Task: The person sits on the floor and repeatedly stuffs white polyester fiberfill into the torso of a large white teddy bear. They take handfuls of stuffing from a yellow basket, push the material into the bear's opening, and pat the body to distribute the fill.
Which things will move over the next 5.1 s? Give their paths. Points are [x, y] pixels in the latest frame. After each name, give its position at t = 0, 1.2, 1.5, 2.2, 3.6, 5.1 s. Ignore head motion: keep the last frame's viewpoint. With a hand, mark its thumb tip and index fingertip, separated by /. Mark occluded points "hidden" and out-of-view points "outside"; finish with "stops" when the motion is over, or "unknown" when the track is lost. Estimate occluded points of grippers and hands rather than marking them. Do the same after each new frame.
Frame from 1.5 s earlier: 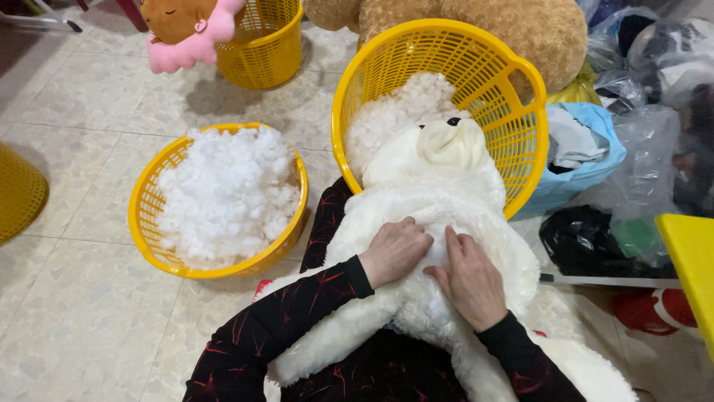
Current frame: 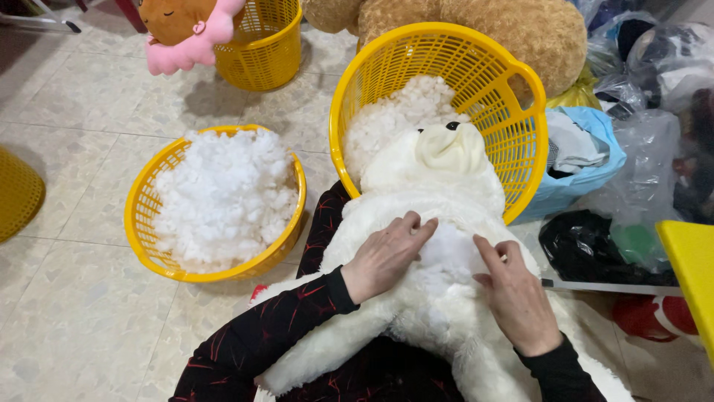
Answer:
large white teddy bear: [432, 259] [410, 226] [402, 227] [409, 245] [409, 245] [429, 263]
handful of white fiberfill: hidden hidden [378, 126] [419, 71] [462, 128] [453, 255]
left hand: [411, 260]/[429, 224] [369, 154]/[374, 148] [369, 127]/[368, 128] [402, 77]/[411, 54] [433, 87]/[449, 82] [418, 282]/[442, 220]
right hand: [478, 279]/[479, 240] [404, 143]/[406, 122] [404, 143]/[406, 126] [412, 101]/[449, 54] [475, 146]/[478, 116] [489, 280]/[479, 257]

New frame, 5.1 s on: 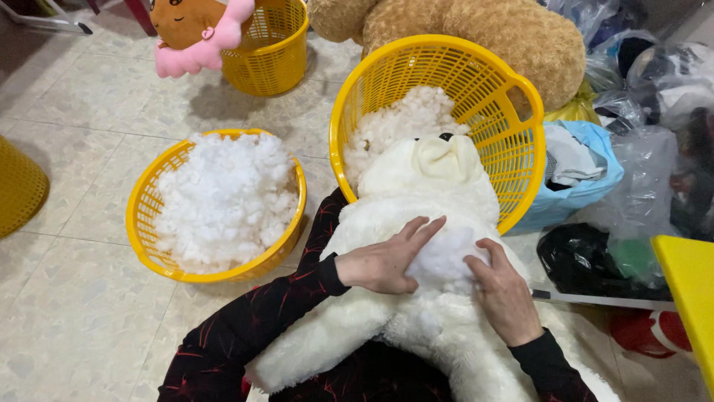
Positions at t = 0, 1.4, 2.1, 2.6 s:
left hand: [407, 282]/[433, 221] [425, 258]/[431, 238] [412, 269]/[430, 222] [418, 262]/[429, 240]
right hand: [478, 282]/[469, 260] [429, 277]/[446, 238] [456, 272]/[472, 229] [436, 280]/[440, 245]

